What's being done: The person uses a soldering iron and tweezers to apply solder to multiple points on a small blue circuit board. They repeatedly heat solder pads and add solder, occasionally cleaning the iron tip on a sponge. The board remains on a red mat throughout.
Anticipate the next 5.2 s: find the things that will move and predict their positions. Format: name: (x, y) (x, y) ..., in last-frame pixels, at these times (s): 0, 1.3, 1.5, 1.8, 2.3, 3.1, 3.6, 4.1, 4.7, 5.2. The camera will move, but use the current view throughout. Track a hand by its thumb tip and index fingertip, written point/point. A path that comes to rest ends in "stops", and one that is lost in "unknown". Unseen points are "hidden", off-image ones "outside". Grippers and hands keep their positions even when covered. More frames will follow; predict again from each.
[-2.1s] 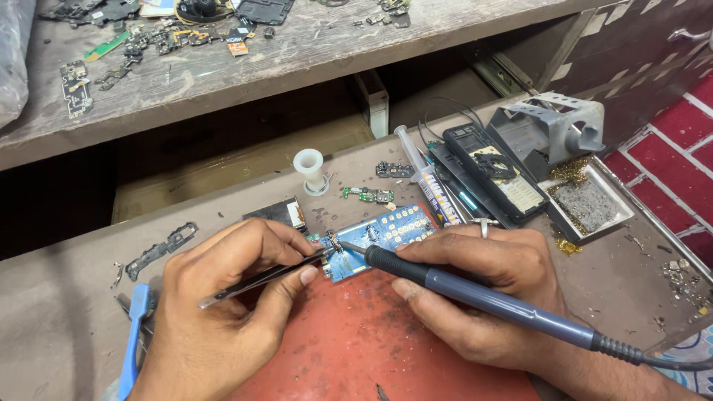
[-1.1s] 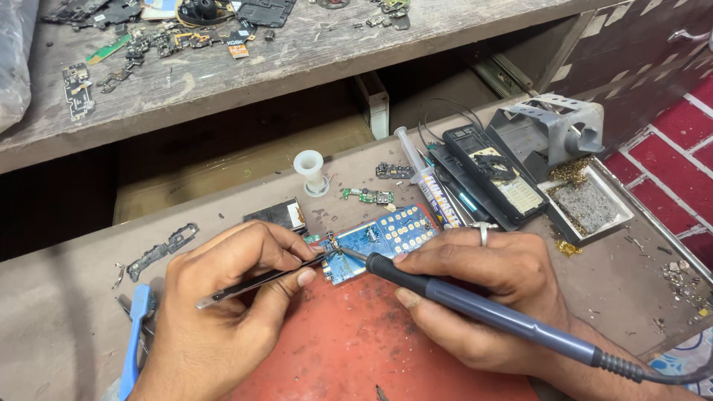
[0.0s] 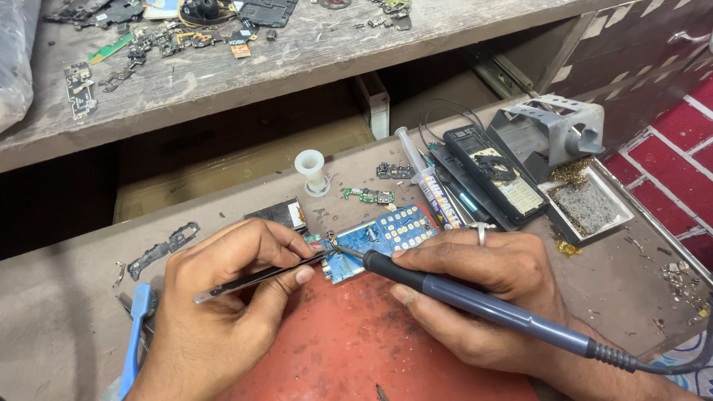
blue-grey soldering iron: (469, 301) (466, 296) (464, 297) (465, 298) (465, 297) (466, 301) (467, 304) (469, 306) (469, 301) (497, 276)
black metal tweezers: (262, 276) (259, 274) (258, 274) (259, 274) (265, 281) (266, 287) (265, 285) (264, 285) (259, 281) (225, 257)
left hand: (304, 270)/(292, 270) (300, 267)/(288, 270) (299, 268)/(289, 269) (297, 267)/(288, 270) (300, 273)/(288, 276) (292, 284)/(291, 277) (296, 280)/(291, 277) (298, 278)/(291, 276) (292, 273)/(287, 273) (276, 240)/(259, 243)
right hand: (404, 295)/(402, 265) (402, 291)/(399, 255) (402, 290)/(399, 254) (405, 293)/(399, 257) (402, 291)/(400, 258) (406, 294)/(400, 262) (406, 295)/(403, 265) (407, 297)/(402, 272) (404, 290)/(405, 256) (428, 257)/(425, 224)

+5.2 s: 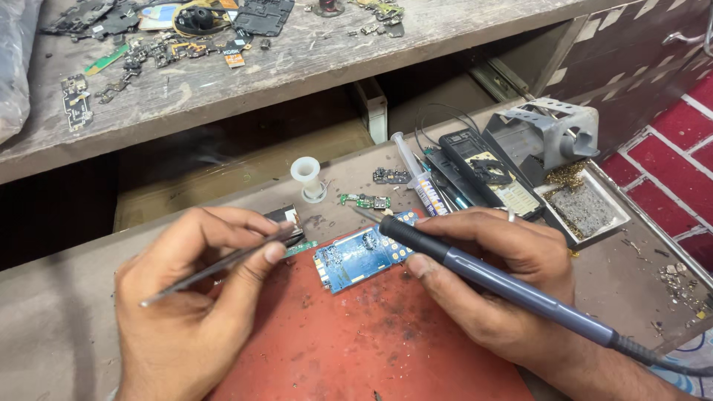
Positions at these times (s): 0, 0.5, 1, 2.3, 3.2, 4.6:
blue-grey soldering iron: (490, 278) (494, 281) (494, 282) (475, 286) stops
black metal tweezers: (221, 264) (202, 232) (202, 238) (255, 253) stops
left hand: (272, 247)/(254, 249) (251, 225)/(232, 226) (256, 226)/(238, 221) (289, 266)/(280, 253) stops
right hand: (422, 261)/(419, 228) (428, 260)/(425, 226) (428, 261)/(428, 227) (398, 290)/(392, 265) (403, 291)/(394, 264) (404, 299)/(392, 269)

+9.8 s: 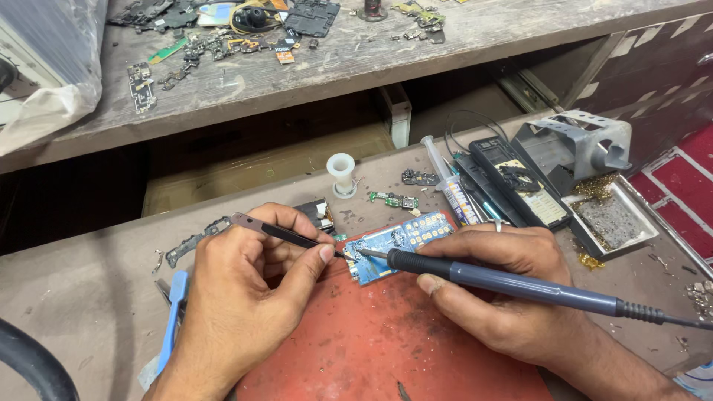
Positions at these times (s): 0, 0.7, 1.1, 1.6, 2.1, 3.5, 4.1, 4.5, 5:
blue-grey soldering iron: (500, 282) (498, 281) (500, 276) (499, 278) (499, 279) (496, 279) (495, 275) (492, 276) (487, 275)

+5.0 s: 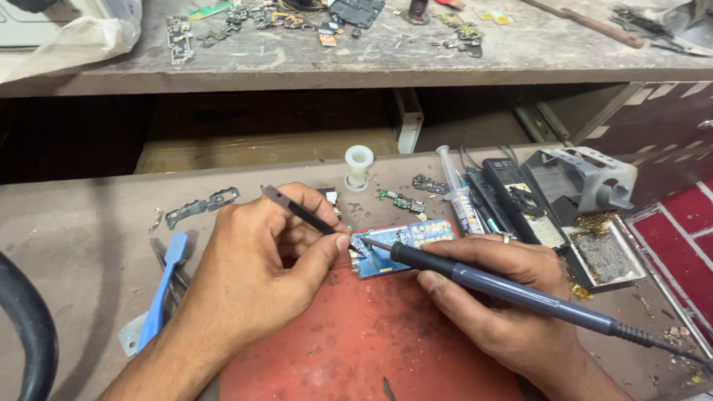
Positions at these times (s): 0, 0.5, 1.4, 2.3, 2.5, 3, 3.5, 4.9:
blue-grey soldering iron: (496, 286) (502, 287) (502, 284) (502, 289) (502, 290) (507, 292) (510, 292) (509, 303)
right hand: (430, 281)/(425, 250) (437, 280)/(432, 251) (433, 277)/(428, 251) (433, 279)/(428, 253) (434, 282)/(431, 256) (436, 285)/(432, 258) (438, 285)/(437, 257) (438, 294)/(433, 268)

